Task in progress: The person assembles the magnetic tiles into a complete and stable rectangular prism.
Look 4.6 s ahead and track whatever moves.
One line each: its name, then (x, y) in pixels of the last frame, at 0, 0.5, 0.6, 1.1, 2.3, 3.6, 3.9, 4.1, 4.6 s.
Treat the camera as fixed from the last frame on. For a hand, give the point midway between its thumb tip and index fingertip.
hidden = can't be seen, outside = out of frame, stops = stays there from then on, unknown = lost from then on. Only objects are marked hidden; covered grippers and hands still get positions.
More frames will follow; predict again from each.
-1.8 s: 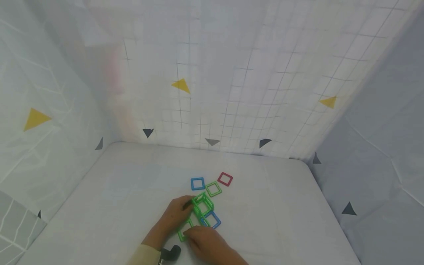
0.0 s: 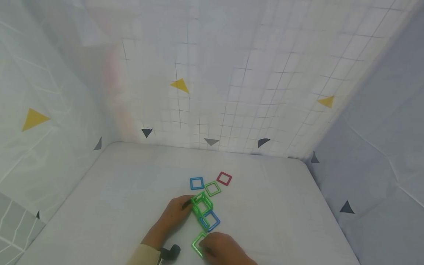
green square magnetic tile: (202, 244) (208, 245) (209, 244) (212, 244) (220, 237) (228, 226) (228, 225) (229, 224) (226, 222)
right hand: (204, 253) (208, 258) (210, 258) (211, 254) (222, 235) (235, 227) (236, 227) (236, 227) (232, 225)

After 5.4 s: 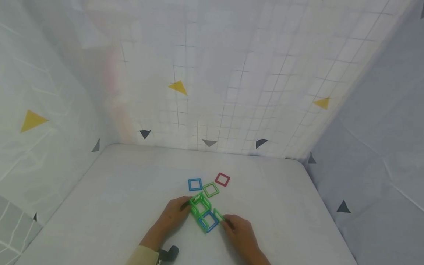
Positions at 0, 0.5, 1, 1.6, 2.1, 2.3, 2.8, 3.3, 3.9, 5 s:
green square magnetic tile: (219, 217) (216, 214) (216, 214) (216, 214) (215, 218) (214, 221) (212, 226) (209, 229) (208, 230) (200, 232)
left hand: (198, 201) (198, 201) (197, 201) (195, 200) (195, 200) (196, 201) (199, 201) (202, 205) (204, 212) (202, 212)
right hand: (225, 221) (223, 219) (222, 218) (222, 220) (221, 223) (219, 226) (215, 235) (213, 234) (224, 208) (223, 215)

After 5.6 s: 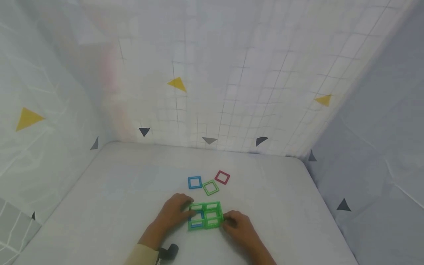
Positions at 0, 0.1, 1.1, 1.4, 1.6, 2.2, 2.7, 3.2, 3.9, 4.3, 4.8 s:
blue square magnetic tile: (195, 182) (195, 182) (195, 182) (195, 182) (195, 182) (195, 182) (195, 183) (188, 189) (182, 197) stops
left hand: (199, 207) (199, 208) (199, 209) (195, 205) (192, 201) (197, 194) (197, 192) (193, 195) stops

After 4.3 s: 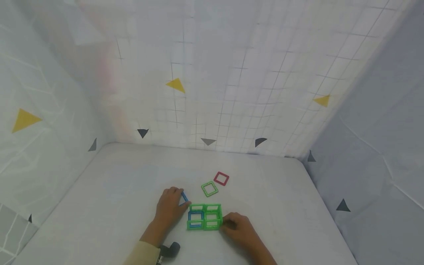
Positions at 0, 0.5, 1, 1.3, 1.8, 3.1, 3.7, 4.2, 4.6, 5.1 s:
blue square magnetic tile: (182, 199) (181, 200) (177, 197) (176, 198) (175, 203) (180, 214) (184, 215) (186, 216) stops
left hand: (191, 196) (189, 197) (186, 194) (184, 195) (182, 200) (187, 209) (190, 212) (192, 213) stops

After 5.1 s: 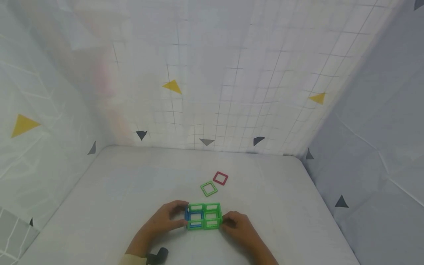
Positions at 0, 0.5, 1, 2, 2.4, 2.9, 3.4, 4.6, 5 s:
right hand: (224, 224) (224, 224) (224, 224) (228, 217) (235, 205) (236, 196) (234, 189) (228, 179) (228, 179)

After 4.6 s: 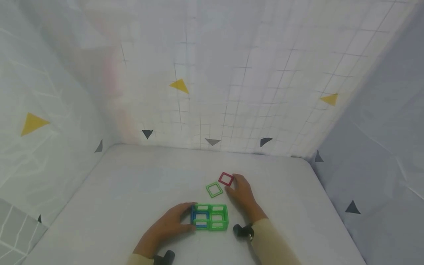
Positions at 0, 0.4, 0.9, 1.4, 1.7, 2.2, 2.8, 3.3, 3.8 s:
red square magnetic tile: (226, 179) (226, 179) (224, 182) (223, 185) (222, 184) (221, 185) (215, 191) (210, 198) (207, 204)
right hand: (234, 181) (234, 180) (233, 183) (231, 186) (230, 185) (229, 186) (223, 192) (218, 198) (214, 204)

